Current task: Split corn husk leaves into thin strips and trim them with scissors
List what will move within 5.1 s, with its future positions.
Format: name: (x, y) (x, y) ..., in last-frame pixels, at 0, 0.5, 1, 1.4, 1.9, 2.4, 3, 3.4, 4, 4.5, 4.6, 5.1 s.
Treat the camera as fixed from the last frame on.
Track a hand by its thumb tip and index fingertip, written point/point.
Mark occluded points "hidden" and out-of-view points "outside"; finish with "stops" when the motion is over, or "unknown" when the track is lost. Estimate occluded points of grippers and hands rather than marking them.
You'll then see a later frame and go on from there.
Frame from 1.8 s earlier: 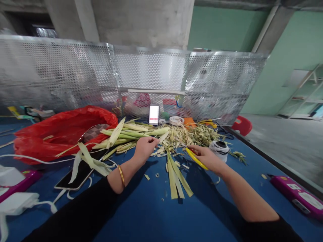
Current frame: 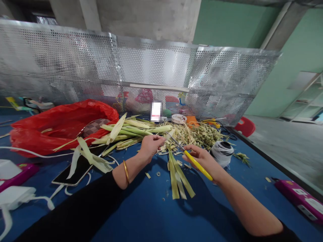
scissors with red and yellow handles: (188, 154) (190, 154) (194, 162) stops
single corn husk strip: (167, 136) (166, 138) (178, 153) (179, 149) (175, 145) (175, 148) (159, 142) (158, 135) (170, 141) (165, 172) (170, 175) hidden
left hand: (167, 139)/(165, 142) (166, 139)/(166, 143) (176, 156)/(178, 151) (178, 141)/(172, 144) (181, 152)/(178, 157) (170, 149)/(169, 154) (159, 141)/(157, 147) (164, 140)/(159, 146) (178, 149)/(171, 155) (174, 168)/(167, 171) (174, 173)/(170, 171) (176, 178)/(174, 174)
right hand: (181, 158)/(184, 153) (184, 155)/(186, 150) (184, 155)/(183, 155) (183, 154)/(186, 158) (182, 154)/(183, 159) (195, 147)/(197, 150) (260, 134)/(254, 142) (250, 110)/(231, 110) (171, 153)/(169, 153) (175, 174)/(187, 178) (173, 177)/(184, 177) (175, 178)/(179, 179)

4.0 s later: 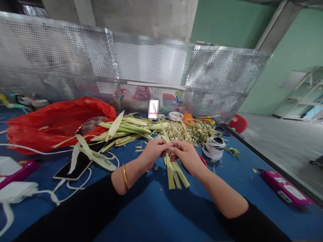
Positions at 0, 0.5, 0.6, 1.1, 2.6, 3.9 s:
single corn husk strip: (166, 137) (162, 166) (167, 168) hidden hidden hidden
bunch of corn husk strips: (175, 171) (175, 171) (171, 169) (171, 166) (154, 143) (145, 139)
left hand: (174, 144)/(168, 150) (170, 162)/(164, 165) (170, 167)/(166, 165) (172, 171)/(171, 167) (166, 145)/(163, 146) (154, 136)/(157, 141)
right hand: (168, 148)/(166, 149) (171, 168)/(182, 171) (170, 170)/(179, 170) (171, 171)/(175, 172) (164, 149)/(158, 156) (161, 152)/(163, 158)

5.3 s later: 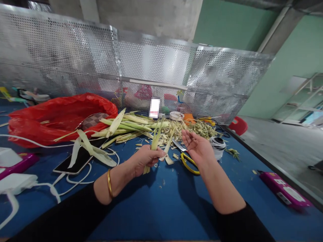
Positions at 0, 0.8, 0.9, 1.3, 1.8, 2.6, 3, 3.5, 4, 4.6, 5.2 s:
bunch of corn husk strips: (154, 147) (153, 143) (152, 142) (147, 144) (145, 142) (146, 139) (142, 139) (142, 139) (144, 137) (145, 134) (148, 136)
left hand: (168, 155)/(162, 158) (169, 148)/(162, 154) (166, 145)/(162, 153) (163, 140)/(161, 146) (151, 130)/(152, 140) (157, 134)/(156, 145) (147, 128)/(150, 140) (146, 127)/(149, 138) (155, 131)/(155, 142) (160, 137)/(155, 143) (164, 142)/(158, 148)
right hand: (190, 133)/(190, 132) (165, 144)/(166, 152) (168, 142)/(169, 151) (154, 156)/(162, 165) (152, 158)/(157, 160) (164, 145)/(151, 155) (154, 161)/(155, 161) (154, 158)/(156, 161) (158, 152)/(161, 156) (161, 149)/(161, 150) (161, 150)/(163, 154)

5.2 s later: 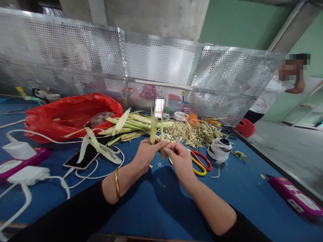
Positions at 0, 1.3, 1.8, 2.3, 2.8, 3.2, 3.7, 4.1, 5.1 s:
bunch of corn husk strips: (153, 134) (142, 132) (148, 135) (151, 143) (145, 136) (155, 140) (164, 143) (173, 145) (171, 153)
left hand: (168, 141)/(163, 147) (157, 131)/(152, 137) (164, 136)/(159, 141) (159, 133)/(158, 141) (154, 126)/(156, 137) (166, 137)/(165, 149) (165, 137)/(168, 157) (173, 143)/(169, 164) (178, 143)/(175, 155)
right hand: (165, 148)/(167, 153) (163, 151)/(166, 156) (165, 148)/(164, 151) (157, 155)/(159, 163) (169, 145)/(160, 153) (173, 145)/(157, 154) (170, 141)/(168, 145) (173, 140)/(172, 140) (176, 139)/(178, 145)

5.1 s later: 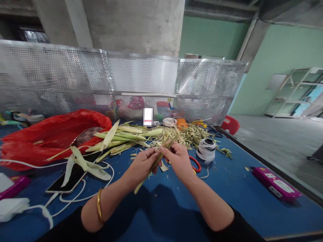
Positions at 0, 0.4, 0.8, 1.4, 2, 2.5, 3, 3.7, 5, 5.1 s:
scissors with red and yellow handles: (194, 164) (194, 164) (194, 164) (194, 164) (180, 159) (170, 163) stops
bunch of corn husk strips: (156, 161) (154, 163) (154, 160) (149, 165) (141, 148) (153, 145) (155, 144) (159, 147) (164, 178) (164, 179)
left hand: (162, 151)/(162, 162) (162, 151)/(161, 162) (165, 150)/(163, 159) (165, 152)/(162, 160) (154, 128)/(156, 134) (169, 129)/(170, 135) (170, 131)/(171, 137) (174, 135)/(174, 140) (182, 158)/(181, 162) (182, 157)/(181, 161)
right hand: (160, 147)/(163, 153) (161, 147)/(163, 152) (162, 146)/(165, 151) (170, 146)/(170, 148) (188, 164)/(185, 161) (188, 150)/(188, 150) (201, 161)/(200, 162) (216, 165)/(219, 172) (200, 162)/(201, 166) (202, 159)/(204, 162)

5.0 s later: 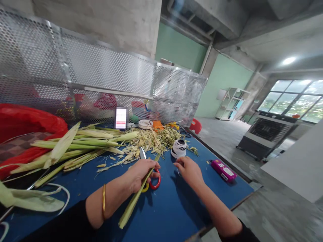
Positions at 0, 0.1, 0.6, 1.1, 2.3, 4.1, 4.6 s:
scissors with red and yellow handles: (147, 171) (147, 171) (147, 171) (147, 171) (143, 168) (165, 181) (165, 194)
bunch of corn husk strips: (141, 189) (140, 190) (143, 189) (142, 191) (98, 194) (91, 190) (102, 186)
spool of white string: (179, 150) (179, 150) (179, 154) (177, 157) (180, 158) stops
left hand: (159, 164)/(159, 167) (159, 163)/(158, 167) (160, 166)/(160, 169) (155, 166)/(157, 168) (121, 162)/(119, 164) (118, 159)/(115, 162) (126, 163)/(123, 173)
right hand: (175, 165)/(176, 168) (177, 161)/(178, 164) (175, 165)/(175, 171) (173, 154)/(181, 153) (143, 182)/(145, 171) (165, 183)/(167, 169) (123, 173)/(123, 174)

